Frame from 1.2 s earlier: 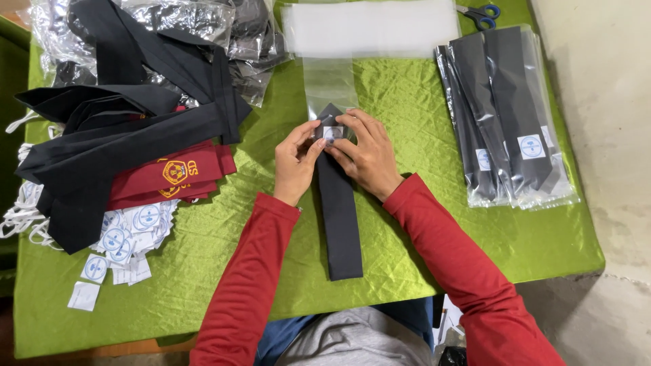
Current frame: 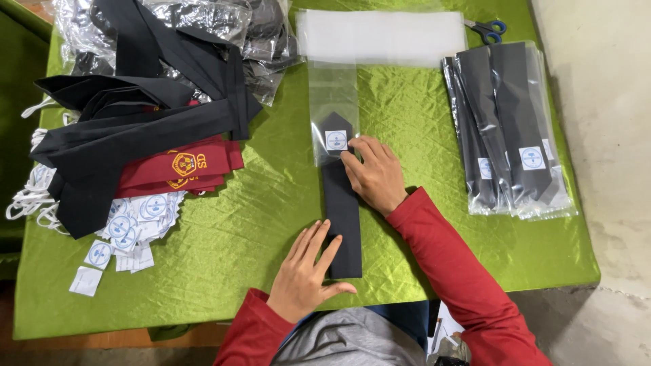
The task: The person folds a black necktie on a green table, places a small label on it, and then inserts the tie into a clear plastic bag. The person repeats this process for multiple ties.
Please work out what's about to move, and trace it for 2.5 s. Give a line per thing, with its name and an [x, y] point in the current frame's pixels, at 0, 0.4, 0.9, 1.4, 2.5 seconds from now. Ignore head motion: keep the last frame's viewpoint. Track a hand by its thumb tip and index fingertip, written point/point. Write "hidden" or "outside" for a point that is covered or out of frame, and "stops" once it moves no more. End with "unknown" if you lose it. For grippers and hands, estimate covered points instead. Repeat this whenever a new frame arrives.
clear plastic bag: [334, 100] [336, 114] [344, 151] [341, 176] [342, 186]
left hand: [359, 290]/[340, 236] [352, 274]/[339, 237] [352, 274]/[335, 231] [342, 267]/[338, 231] [332, 269]/[334, 251]
right hand: [347, 158]/[346, 156] [351, 183]/[348, 181] [347, 229]/[346, 225] [347, 259]/[348, 252] [337, 268]/[339, 265]

